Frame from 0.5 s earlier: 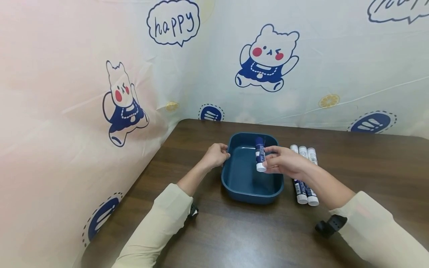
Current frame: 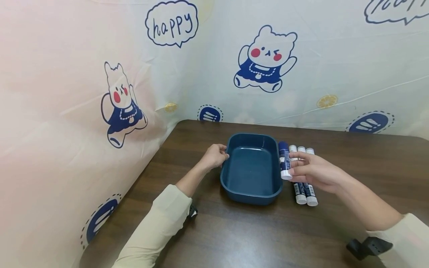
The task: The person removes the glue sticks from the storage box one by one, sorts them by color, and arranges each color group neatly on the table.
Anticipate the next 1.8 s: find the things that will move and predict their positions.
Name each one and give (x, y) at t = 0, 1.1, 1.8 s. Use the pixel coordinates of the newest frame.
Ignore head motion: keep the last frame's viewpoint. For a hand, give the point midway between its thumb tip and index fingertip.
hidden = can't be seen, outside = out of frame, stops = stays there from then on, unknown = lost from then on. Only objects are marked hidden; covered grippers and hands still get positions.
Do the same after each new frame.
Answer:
blue glue stick with white base: (285, 161) (325, 182) (320, 190)
right hand: (283, 163) (325, 186) (320, 193)

